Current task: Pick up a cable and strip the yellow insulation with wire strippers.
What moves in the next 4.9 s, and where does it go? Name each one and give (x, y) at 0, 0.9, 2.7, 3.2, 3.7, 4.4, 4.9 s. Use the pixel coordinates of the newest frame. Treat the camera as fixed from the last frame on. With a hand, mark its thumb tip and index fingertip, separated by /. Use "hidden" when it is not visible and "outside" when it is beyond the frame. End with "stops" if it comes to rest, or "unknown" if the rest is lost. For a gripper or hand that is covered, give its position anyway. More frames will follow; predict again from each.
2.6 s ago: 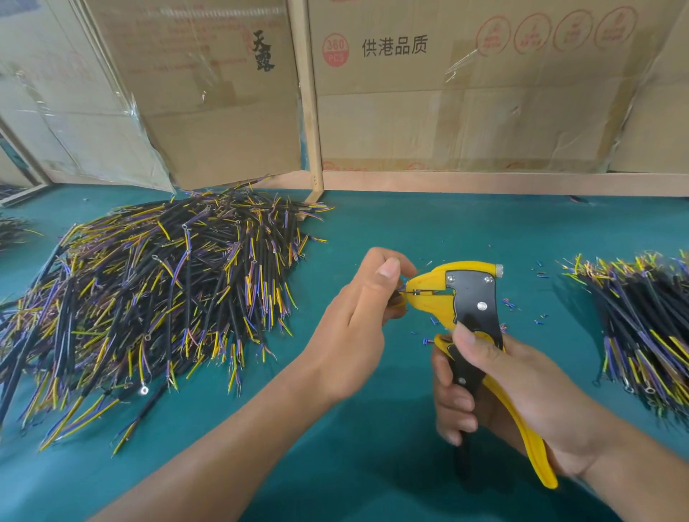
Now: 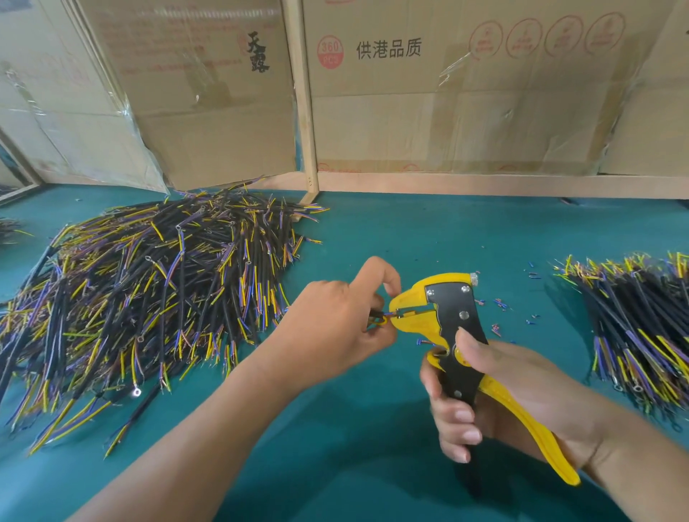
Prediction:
yellow and black wire stripper: (465, 350) (499, 309) hidden (485, 297) (483, 297) (491, 296) (488, 295)
black cable with yellow and purple wires: (376, 315) (359, 288) hidden hidden hidden hidden hidden
black cable with yellow and purple wires: hidden hidden hidden hidden hidden (340, 256) (370, 277)
left hand: (387, 323)/(392, 290) (368, 302)/(371, 279) unknown
right hand: (445, 329)/(439, 396) (487, 282)/(440, 324) unknown

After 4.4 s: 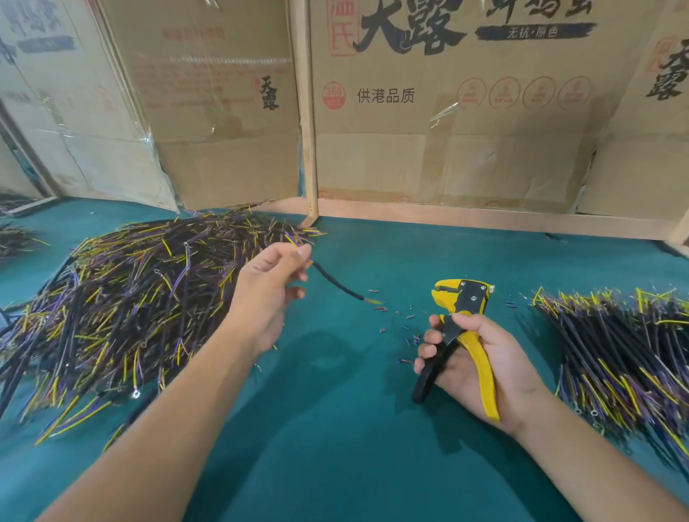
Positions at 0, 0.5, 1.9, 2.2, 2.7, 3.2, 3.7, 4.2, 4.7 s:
black cable with yellow and purple wires: (328, 278) (355, 298) (339, 347) (349, 360) (352, 312) (355, 303) (369, 311) (374, 308) (372, 314)
left hand: (308, 251)/(300, 264) (368, 289)/(371, 287) (326, 339)/(344, 319) (364, 361)/(360, 354) (368, 281)/(378, 269) (374, 290)/(384, 283) (384, 293)/(391, 306) (384, 294)/(388, 301) (386, 289)/(386, 310)
right hand: (445, 315)/(428, 321) (442, 317)/(422, 324) (438, 313)/(418, 320) (441, 312)/(422, 320) (439, 313)/(420, 321) (436, 313)/(417, 322) (435, 314)/(417, 322) (435, 314)/(417, 322) (431, 322)/(412, 326)

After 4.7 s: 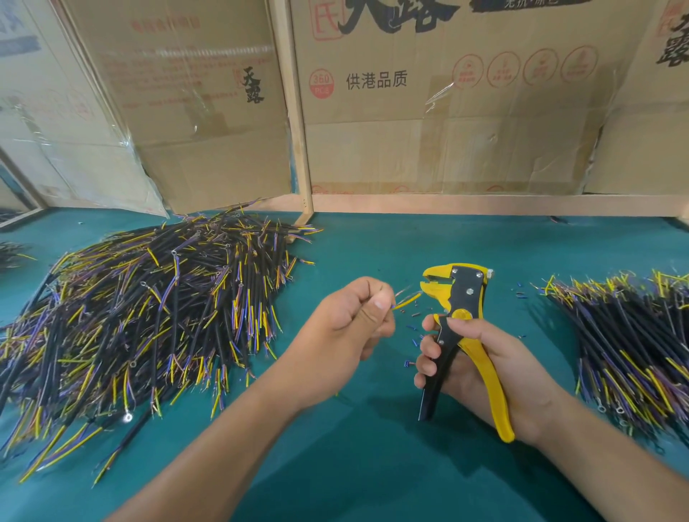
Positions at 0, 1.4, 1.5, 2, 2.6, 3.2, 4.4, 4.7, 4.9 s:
yellow and black wire stripper: (461, 319) (463, 323) (466, 324) (466, 329) (455, 335) stops
black cable with yellow and purple wires: (375, 321) (365, 328) (373, 326) (401, 336) (414, 334) (366, 306) (357, 316) (366, 314) (368, 313)
left hand: (389, 292)/(390, 315) (391, 287)/(379, 306) (397, 295)/(383, 308) (422, 316)/(410, 328) (433, 327)/(429, 336) (376, 298)/(383, 296) (385, 305)/(399, 297) (389, 309)/(384, 303) (389, 309)/(376, 306)
right hand: (439, 323)/(419, 328) (439, 330)/(418, 334) (442, 334)/(415, 335) (445, 315)/(415, 341) (423, 326)/(413, 346) (429, 331)/(419, 346) (431, 337)/(418, 355) stops

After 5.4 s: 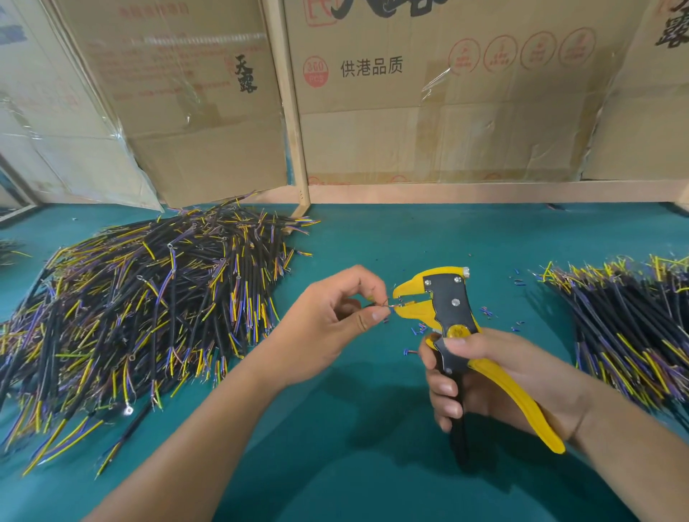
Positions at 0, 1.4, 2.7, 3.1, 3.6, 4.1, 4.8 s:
yellow and black wire stripper: (459, 336) (468, 332) (454, 332) (450, 334) (451, 336) (451, 341) (472, 315)
black cable with yellow and purple wires: (366, 310) (366, 308) (353, 303) (355, 304) (357, 308) (358, 313) (362, 302)
left hand: (384, 308)/(380, 307) (382, 309)/(382, 305) (375, 289)/(385, 287) (378, 293)/(383, 285) (384, 298)/(385, 287) (386, 310)/(379, 286) (385, 301)/(369, 283)
right hand: (439, 351)/(425, 371) (442, 323)/(420, 366) (428, 341)/(398, 364) (421, 344)/(396, 364) (421, 342)/(396, 367) (421, 339)/(399, 377) (441, 300)/(418, 347)

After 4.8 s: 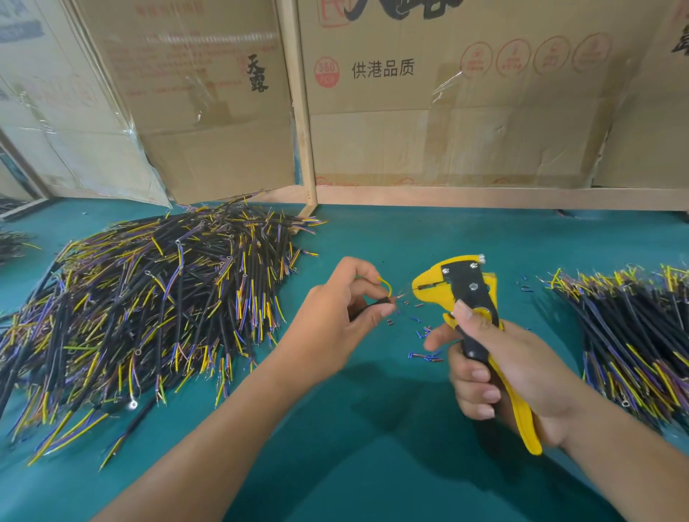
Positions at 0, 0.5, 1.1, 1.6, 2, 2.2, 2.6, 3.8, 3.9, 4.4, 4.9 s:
yellow and black wire stripper: (479, 320) (478, 308) (466, 316) (467, 323) (474, 333) (458, 316) (447, 324) stops
black cable with yellow and purple wires: (368, 303) (348, 294) (354, 290) (449, 310) hidden hidden hidden hidden hidden hidden hidden
black cable with yellow and purple wires: hidden hidden hidden hidden hidden hidden hidden (272, 262) (278, 254) (357, 312) (360, 307)
left hand: (391, 304)/(376, 285) (379, 281)/(365, 277) (365, 278)/(378, 293) (472, 269)/(488, 281) (605, 241)/(563, 279) (463, 243)/(456, 256) (256, 292)/(232, 294) (271, 271)/(267, 292) (272, 255)/(274, 279) (318, 307)/(302, 326) (354, 319)/(370, 297)
right hand: (448, 304)/(423, 351) (455, 319)/(442, 314) (449, 316)/(426, 326) (455, 294)/(423, 318) (445, 320)/(416, 324) (434, 334)/(422, 326) (427, 342)/(411, 336) (429, 341)/(408, 340) stops

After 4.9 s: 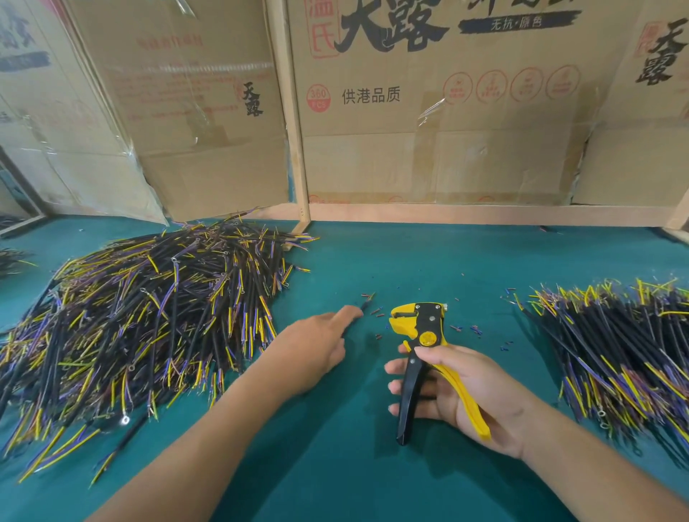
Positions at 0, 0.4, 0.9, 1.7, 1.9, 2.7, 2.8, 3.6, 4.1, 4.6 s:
black cable with yellow and purple wires: (349, 322) (352, 339) (403, 360) (438, 386) (435, 379) (347, 290) (348, 294) (337, 320) stops
left hand: (344, 334)/(359, 312) (359, 335)/(351, 309) (378, 346)/(397, 346) (411, 366)/(439, 348) (414, 353)/(424, 344) (366, 298)/(347, 276) (362, 298)/(327, 259) (354, 281)/(373, 289) (360, 290)/(368, 283) (366, 290)/(366, 290)
right hand: (411, 353)/(393, 353) (411, 353)/(392, 355) (412, 355)/(389, 360) (411, 358)/(389, 366) (407, 354)/(388, 365) stops

